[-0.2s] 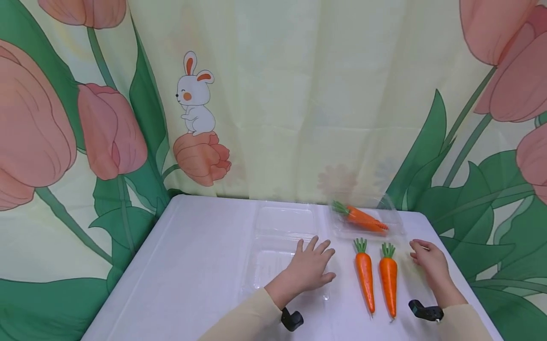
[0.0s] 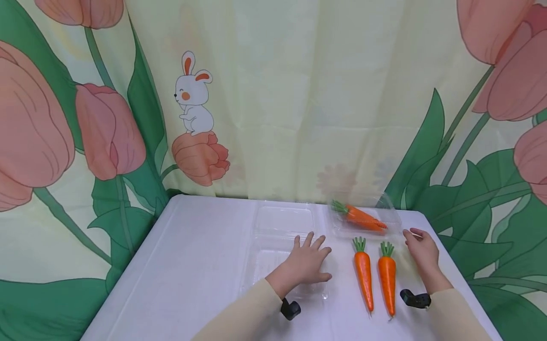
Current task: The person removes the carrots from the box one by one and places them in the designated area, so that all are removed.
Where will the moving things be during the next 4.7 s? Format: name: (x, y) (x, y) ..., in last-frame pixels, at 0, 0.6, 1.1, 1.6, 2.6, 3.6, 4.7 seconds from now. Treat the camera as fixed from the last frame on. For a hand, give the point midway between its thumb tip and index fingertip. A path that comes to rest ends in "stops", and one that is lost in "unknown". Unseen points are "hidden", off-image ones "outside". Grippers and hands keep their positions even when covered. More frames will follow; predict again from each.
clear plastic clamshell box: (285, 248) (276, 245) (261, 243) (249, 241) (222, 239) (209, 239) (209, 239)
clear plastic clamshell box: (364, 218) (363, 218) (359, 218) (350, 219) (323, 220) (307, 223) (303, 228)
orange toy carrot with green top: (362, 217) (362, 216) (359, 215) (349, 217) (322, 218) (308, 222) (305, 229)
orange toy carrot with green top: (362, 224) (361, 223) (358, 222) (348, 223) (322, 226) (308, 230) (305, 237)
left hand: (334, 265) (321, 262) (305, 257) (291, 255) (259, 250) (272, 232) (273, 244)
right hand: (415, 232) (407, 229) (402, 231) (389, 232) (361, 233) (346, 236) (346, 243)

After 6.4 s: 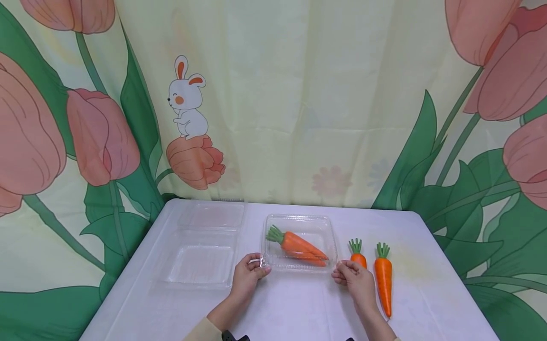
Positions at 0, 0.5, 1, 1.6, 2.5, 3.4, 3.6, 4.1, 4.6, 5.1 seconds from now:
clear plastic clamshell box: (298, 242) (299, 242) (298, 244) (300, 248) (303, 259) (301, 252) (300, 249) (300, 245) (300, 247) (300, 250)
orange toy carrot with green top: (299, 244) (300, 244) (299, 245) (300, 251) (303, 263) stops
orange toy carrot with green top: (299, 253) (300, 252) (299, 254) (300, 259) (302, 272) stops
left hand: (270, 265) (268, 261) (261, 239) (265, 239) (266, 250) (264, 254) stops
right hand: (343, 264) (342, 264) (343, 266) (344, 274) (350, 254) (353, 217) (351, 212) (346, 207) (341, 210) (339, 211)

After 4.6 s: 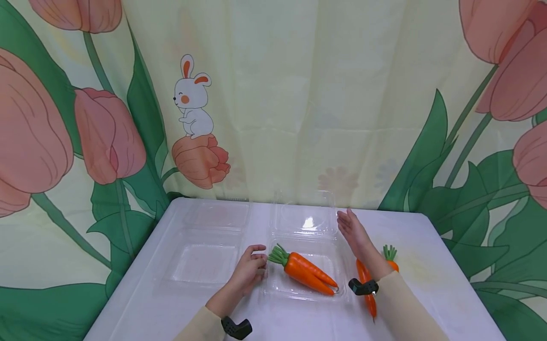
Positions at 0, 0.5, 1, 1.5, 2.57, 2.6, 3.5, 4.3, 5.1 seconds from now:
orange toy carrot with green top: (307, 268) (307, 268) (307, 268) (307, 268) (305, 268) (305, 268) (304, 267) (324, 254) (351, 257)
right hand: (347, 211) (344, 212) (343, 212) (330, 228) (304, 277) (303, 276) (303, 271) (327, 251) (357, 253)

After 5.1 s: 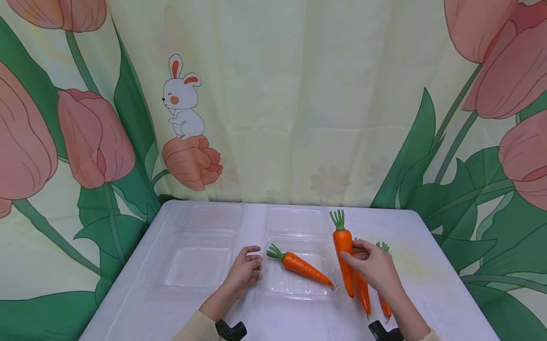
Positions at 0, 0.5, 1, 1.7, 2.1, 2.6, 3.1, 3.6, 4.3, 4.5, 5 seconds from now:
orange toy carrot with green top: (344, 255) (365, 262) (383, 269) (399, 276) (397, 278) (390, 278) stops
right hand: (350, 251) (371, 256) (390, 261) (407, 273) (405, 277) (397, 275) (404, 269) (407, 269) (402, 257) (395, 254) (372, 249)

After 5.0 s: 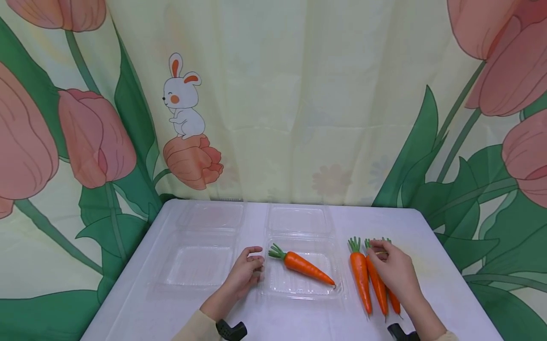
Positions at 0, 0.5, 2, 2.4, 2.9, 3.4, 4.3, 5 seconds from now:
orange toy carrot with green top: (304, 266) (304, 266) (304, 266) (304, 266) (304, 265) (306, 258) (310, 250) (326, 249)
right hand: (373, 249) (348, 247) (309, 270) (309, 270) (309, 269) (310, 263) (316, 254) (331, 252)

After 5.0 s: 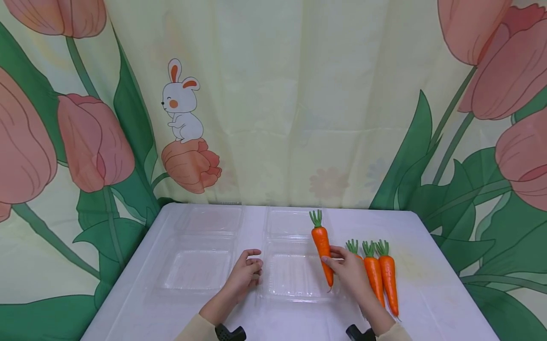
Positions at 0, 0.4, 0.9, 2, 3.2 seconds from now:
orange toy carrot with green top: (324, 251) (336, 252) (354, 252) (403, 268) (407, 279)
right hand: (329, 254) (342, 255) (362, 257) (411, 274) (415, 283)

